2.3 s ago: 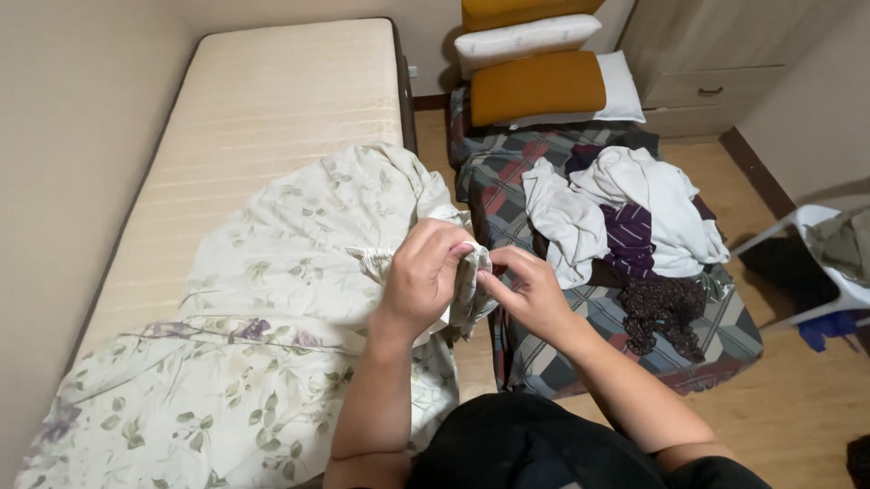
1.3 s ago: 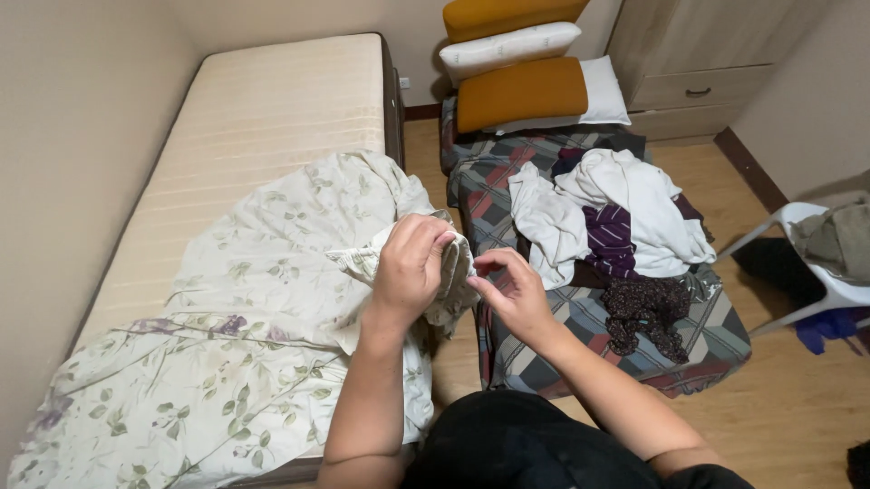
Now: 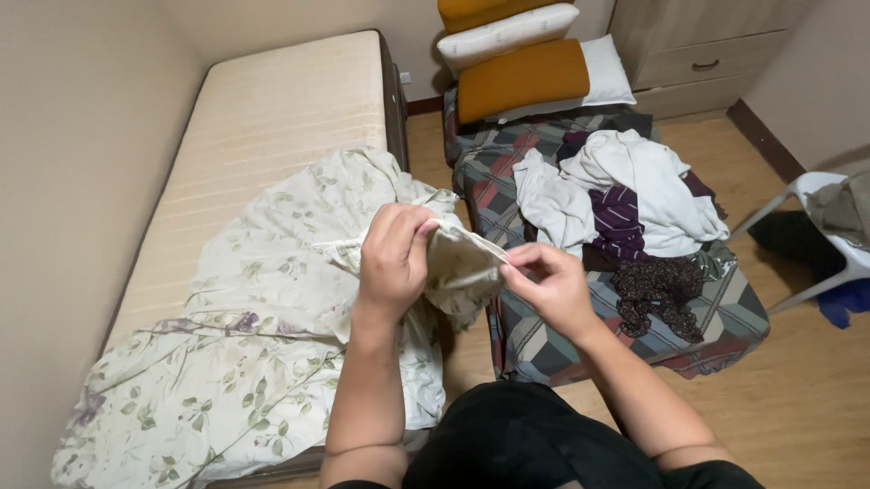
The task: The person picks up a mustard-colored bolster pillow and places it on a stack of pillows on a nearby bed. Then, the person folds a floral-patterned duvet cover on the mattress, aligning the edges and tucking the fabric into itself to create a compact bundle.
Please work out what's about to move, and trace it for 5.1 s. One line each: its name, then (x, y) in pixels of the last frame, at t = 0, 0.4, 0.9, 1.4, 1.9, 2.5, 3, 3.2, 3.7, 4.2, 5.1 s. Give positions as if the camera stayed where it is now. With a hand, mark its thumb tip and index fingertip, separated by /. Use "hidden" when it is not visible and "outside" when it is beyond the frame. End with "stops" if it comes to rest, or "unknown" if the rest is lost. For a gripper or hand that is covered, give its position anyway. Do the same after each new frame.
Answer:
floral duvet cover: (279, 310) (299, 310) (308, 304) (299, 295) (228, 313) (184, 326) (208, 316) (211, 317) (186, 333) (117, 350) (19, 365)
left hand: (435, 218)/(438, 221) (448, 264)/(457, 259) (462, 226)/(462, 226) (439, 234)/(439, 236) (411, 301)/(415, 280) (334, 307)/(331, 310) (313, 285)/(310, 285) (312, 282)/(308, 285) (263, 299)/(258, 299) (182, 300)/(180, 303) (141, 335)/(160, 325)
right hand: (499, 271)/(507, 265) (541, 320)/(551, 313) (499, 282)/(487, 274) (494, 275)/(487, 276) (413, 292)/(408, 287) (374, 319)/(375, 309) (364, 310)/(371, 290) (363, 314)/(364, 301) (332, 323)/(328, 305) (285, 348)/(289, 341) (161, 447)/(181, 436)

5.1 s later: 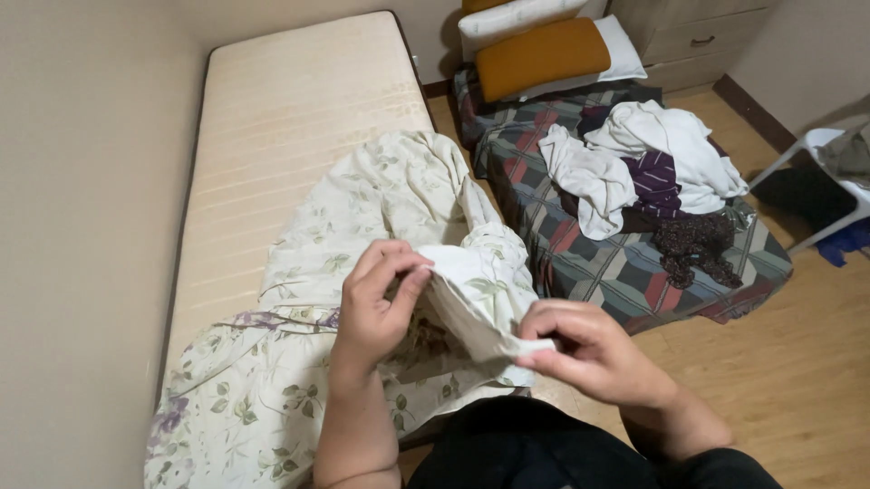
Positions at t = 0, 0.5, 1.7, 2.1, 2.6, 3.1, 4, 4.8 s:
floral duvet cover: (329, 310) (355, 302) (357, 296) (357, 293) (351, 297) (348, 298) (350, 299) (325, 308)
left hand: (426, 273)/(431, 264) (480, 258)/(489, 233) (435, 241)/(441, 242) (429, 234)/(436, 236) (417, 226)/(423, 225) (414, 239)/(415, 202) (454, 240)/(458, 238) (416, 261)/(424, 259)
right hand: (519, 360)/(521, 353) (487, 269)/(489, 260) (477, 265)/(479, 257) (470, 273)/(469, 264) (486, 256)/(484, 251) (476, 258)/(474, 251) (477, 259)/(482, 249) (453, 281)/(457, 271)

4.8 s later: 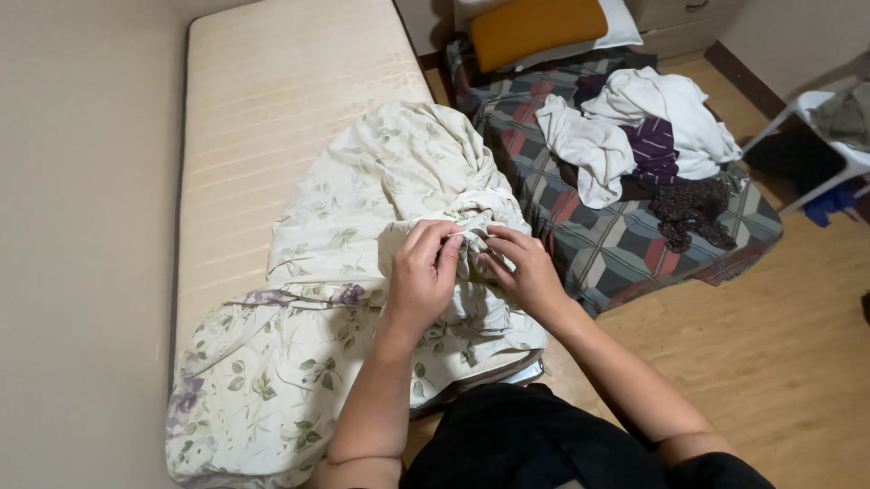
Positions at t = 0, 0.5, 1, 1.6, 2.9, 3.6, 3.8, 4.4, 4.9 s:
floral duvet cover: (356, 285) (368, 296) (421, 343) (523, 456) (361, 339) (369, 333) (369, 331) (376, 334) (388, 337)
left hand: (456, 233)/(462, 231) (477, 246)/(484, 242) (573, 331)/(582, 325) outside (424, 247)/(427, 241) (526, 325)/(535, 307) (532, 326)/(539, 313) (545, 334)/(551, 327) (535, 334)/(541, 328)
right hand: (481, 255)/(484, 245) (526, 276)/(526, 273) (624, 345)/(629, 346) outside (556, 329)/(558, 320) (536, 319)/(532, 310) (545, 322)/(538, 312) (556, 336)/(556, 330) (547, 335)/(542, 330)

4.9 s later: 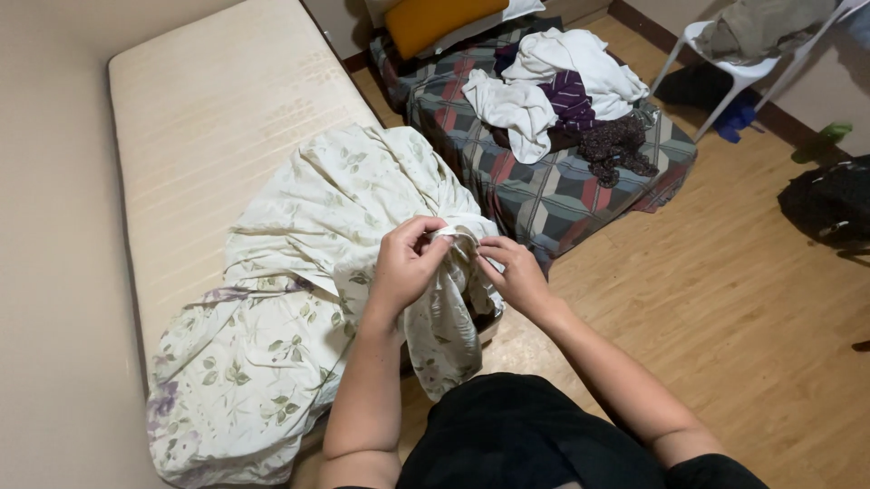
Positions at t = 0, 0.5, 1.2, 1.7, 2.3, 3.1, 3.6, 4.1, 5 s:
floral duvet cover: (329, 278) (329, 281) (317, 292) (319, 302) (326, 295) (332, 298) (330, 300) (332, 302) (348, 307)
left hand: (449, 240)/(453, 234) (448, 238)/(451, 233) (413, 236)/(416, 233) (469, 274)/(477, 228) (460, 253)/(467, 245) (458, 261)/(459, 252) (419, 237)/(425, 234) (447, 278)/(447, 247) (443, 285)/(451, 271)
right hand: (476, 258)/(472, 254) (471, 264)/(466, 258) (511, 312)/(515, 310) (477, 268)/(477, 265) (471, 268)/(476, 247) (460, 254)/(458, 250) (469, 274)/(473, 260) (482, 272)/(485, 261) (524, 267)/(523, 259)

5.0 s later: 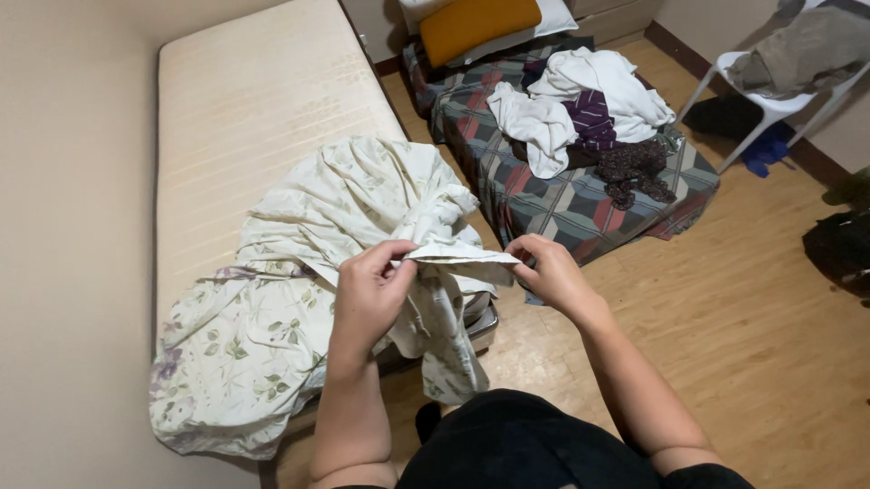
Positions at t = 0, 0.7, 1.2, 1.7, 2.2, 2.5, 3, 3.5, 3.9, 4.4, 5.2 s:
floral duvet cover: (326, 278) (374, 280) (335, 310) (291, 339) (280, 323) (299, 310) (327, 286) (303, 287) (276, 297) (228, 314) (285, 298)
left hand: (414, 267)/(422, 254) (415, 333)/(422, 327) (352, 396)/(350, 398) (325, 449)/(335, 404) (383, 409)/(374, 400) (358, 380)/(351, 382) (251, 350)/(258, 348) (322, 317)/(311, 305) (391, 366)/(371, 328) (355, 385)/(341, 349) (297, 338)/(306, 342)
right hand: (507, 263)/(507, 255) (581, 240)/(573, 229) (554, 256)/(557, 253) (454, 386)/(431, 400) (386, 393)/(386, 380) (403, 336)/(405, 327) (429, 259)/(421, 255) (440, 255)/(416, 261) (373, 339)/(357, 340) (336, 355)/(305, 373) (386, 271)/(372, 256)

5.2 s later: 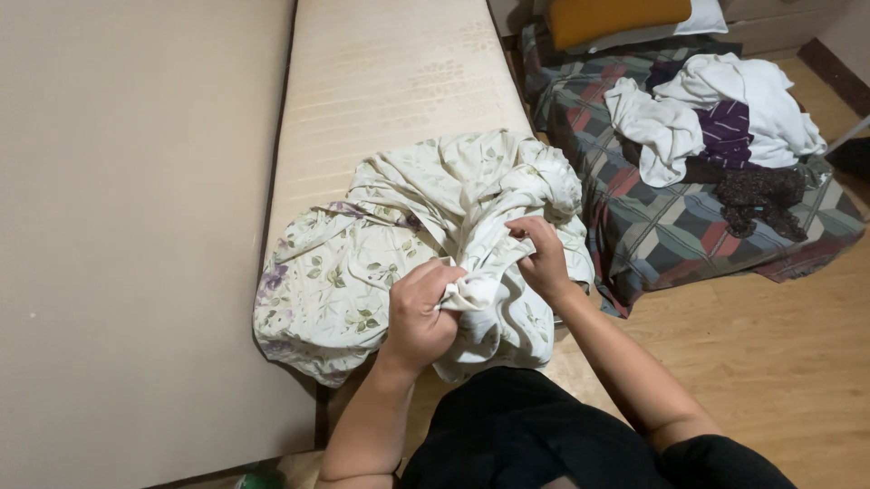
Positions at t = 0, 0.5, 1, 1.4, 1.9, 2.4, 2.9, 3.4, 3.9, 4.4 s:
floral duvet cover: (432, 244) (432, 252) (410, 264) (408, 272) (406, 268) (407, 256) (442, 249) (456, 237) (472, 227) (424, 194)
left hand: (465, 280)/(470, 286) (416, 346)/(428, 338) (297, 384)/(316, 361) (273, 325)/(293, 312) (383, 312)/(403, 290) (490, 301)/(499, 244) (528, 258)/(544, 216) (518, 240)/(534, 223) (481, 201)/(497, 190) (418, 155)/(424, 144)
right hand: (514, 243)/(507, 224) (512, 241)/(501, 231) (487, 259)/(472, 236) (477, 259)/(466, 250) (504, 264)/(479, 250) (498, 272)/(490, 270) (554, 239)/(532, 223) (566, 228)/(567, 204) (553, 157)/(554, 146) (489, 138)/(488, 132)

